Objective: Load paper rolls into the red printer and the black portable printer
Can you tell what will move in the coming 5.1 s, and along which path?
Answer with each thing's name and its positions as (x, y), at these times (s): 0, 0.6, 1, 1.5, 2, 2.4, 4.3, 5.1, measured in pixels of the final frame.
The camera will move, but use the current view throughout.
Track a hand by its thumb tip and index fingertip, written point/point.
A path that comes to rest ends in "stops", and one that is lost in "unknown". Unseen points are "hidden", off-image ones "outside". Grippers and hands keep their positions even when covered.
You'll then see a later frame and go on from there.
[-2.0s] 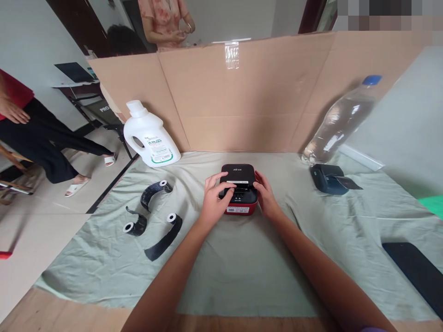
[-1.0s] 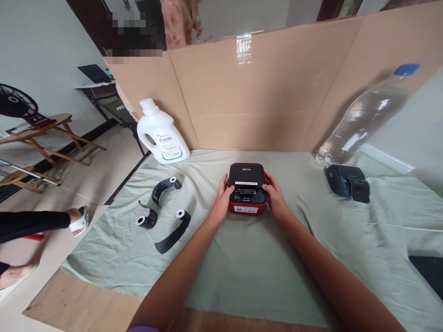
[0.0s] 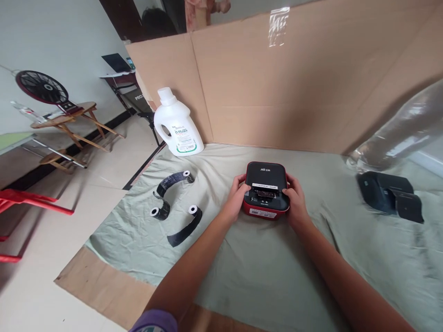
black paper roll with long tail: (187, 176) (187, 176) (187, 176) (187, 176) (186, 177) (182, 204) (142, 231) (142, 231)
left hand: (249, 187)/(249, 177) (249, 186)/(249, 178) (249, 188)/(249, 178) (250, 188)/(251, 179) (189, 180)/(191, 170) (184, 208)/(186, 203) (187, 217)/(184, 204) (244, 192)/(246, 185)
right hand: (282, 190)/(282, 174) (283, 189)/(283, 173) (283, 189)/(283, 174) (286, 190)/(283, 178) (290, 201)/(286, 187) (290, 201)/(285, 189) (289, 200)/(283, 190) (263, 213)/(273, 189)

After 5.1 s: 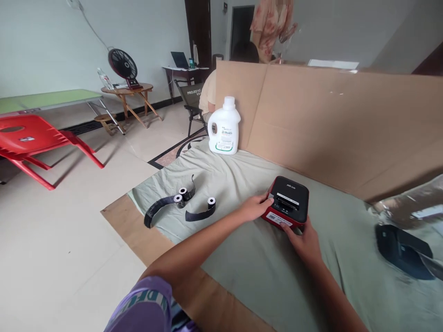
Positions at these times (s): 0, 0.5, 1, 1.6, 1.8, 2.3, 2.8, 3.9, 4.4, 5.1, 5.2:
red printer with black lid: (287, 203) (226, 163) (221, 159) stops
black portable printer: (404, 250) (404, 250) (404, 250) (405, 248) (402, 249) (311, 231) (283, 220) (282, 225) stops
left hand: (273, 199)/(272, 194) (215, 159)/(216, 165) (208, 151)/(209, 151) (270, 282)/(287, 268) (270, 284)/(288, 270) (270, 288)/(284, 269) (271, 293)/(282, 274) (270, 215)/(267, 219) (271, 217)/(267, 221) (271, 219)/(268, 219) (273, 220)/(273, 214)
right hand: (282, 222)/(295, 206) (225, 176)/(234, 159) (229, 178)/(236, 163) (402, 249)/outside (387, 244)/(426, 242) (302, 231)/(314, 215) (262, 217)/(285, 205) (301, 221)/(293, 215) stops

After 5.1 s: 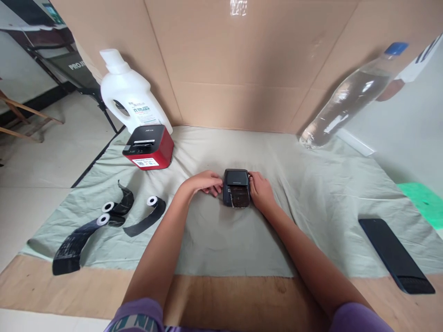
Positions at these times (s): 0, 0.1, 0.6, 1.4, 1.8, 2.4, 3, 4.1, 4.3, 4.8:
black paper roll with long tail: (105, 220) (105, 220) (105, 220) (105, 220) (105, 220) (105, 220) (105, 220) (101, 221) (90, 226) (134, 216)
black paper roll with white core: hidden hidden (238, 185) (238, 185) (240, 180) (192, 216) (104, 225) (132, 211) stops
left hand: (224, 187)/(223, 188) (225, 188)/(226, 180) (227, 163)/(226, 170) (234, 167)/(234, 167) (237, 180)/(244, 173) (193, 210)/(196, 204) (115, 219)/(117, 207) (109, 224)/(104, 215) (103, 221)/(98, 220) (147, 218)/(135, 217)
right hand: (251, 177)/(245, 174) (251, 178)/(246, 173) (251, 178)/(247, 171) (252, 178)/(248, 171) (252, 179)/(248, 171) (251, 179)/(249, 171) (251, 179)/(248, 171) (251, 180)/(248, 173) (251, 181)/(249, 173) (233, 191)/(229, 189)

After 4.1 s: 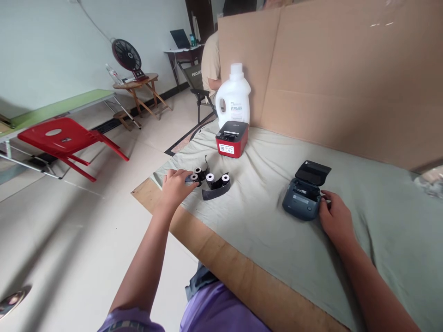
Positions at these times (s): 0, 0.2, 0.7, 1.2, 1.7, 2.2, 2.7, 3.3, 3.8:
black paper roll with long tail: (194, 178) (190, 178) (233, 180) (309, 199) (309, 190) (304, 191) (302, 203) (299, 216) (307, 218)
left hand: (197, 182)/(194, 175) (197, 178)/(193, 177) (240, 186)/(231, 182) (305, 212)/(291, 187) (310, 231)/(292, 204) (306, 229)/(297, 211) (299, 232)/(296, 232) (299, 233)/(297, 233) (297, 228)/(295, 226)
right hand: (322, 200)/(319, 192) (321, 200)/(319, 192) (311, 198)/(303, 196) (313, 199)/(299, 178) (312, 187)/(303, 182) (308, 183)/(301, 183) (318, 190)/(313, 185) (304, 191)/(303, 183) (304, 192)/(310, 183)

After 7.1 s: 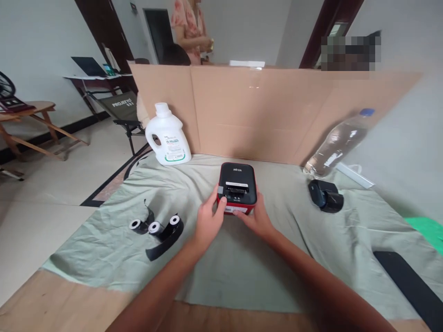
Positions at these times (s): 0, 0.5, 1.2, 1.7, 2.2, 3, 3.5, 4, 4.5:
red printer with black lid: (237, 188) (253, 203) (253, 203) (253, 202) (252, 205) (252, 205) (254, 203) (254, 205) (247, 198)
black paper roll with crumpled tail: hidden hidden hidden hidden hidden hidden hidden (243, 201) (171, 179)
left hand: (221, 197)/(219, 183) (238, 213)/(235, 197) (239, 216)/(237, 202) (241, 213)/(239, 208) (237, 218)/(238, 204) stops
right hand: (233, 210)/(249, 182) (251, 225)/(270, 196) (257, 223)/(271, 198) (257, 223)/(272, 198) (256, 223)/(269, 198) (259, 190)/(250, 193) (252, 197)/(248, 200) (244, 197)/(240, 190) (177, 181)/(174, 175)

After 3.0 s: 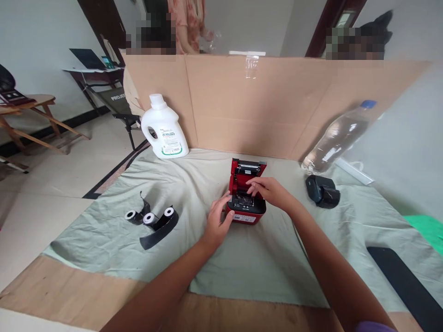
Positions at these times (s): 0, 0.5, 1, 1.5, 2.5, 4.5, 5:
red printer with black lid: (246, 198) (247, 196) (245, 199) (238, 192) (241, 196) (237, 197) (242, 207)
black paper roll with white core: (150, 220) (150, 220) (150, 220) (150, 220) (150, 221) hidden (218, 176)
black paper roll with crumpled tail: hidden hidden (237, 193) (168, 172) (174, 179) stops
left hand: (231, 211)/(231, 197) (232, 210)/(232, 197) (232, 211)/(232, 196) (229, 211)/(232, 198) (239, 217)/(234, 195) stops
right hand: (253, 184)/(244, 187) (247, 191)/(242, 193) (237, 190)/(234, 183) (172, 174)/(170, 169) (147, 219)/(146, 212) unknown

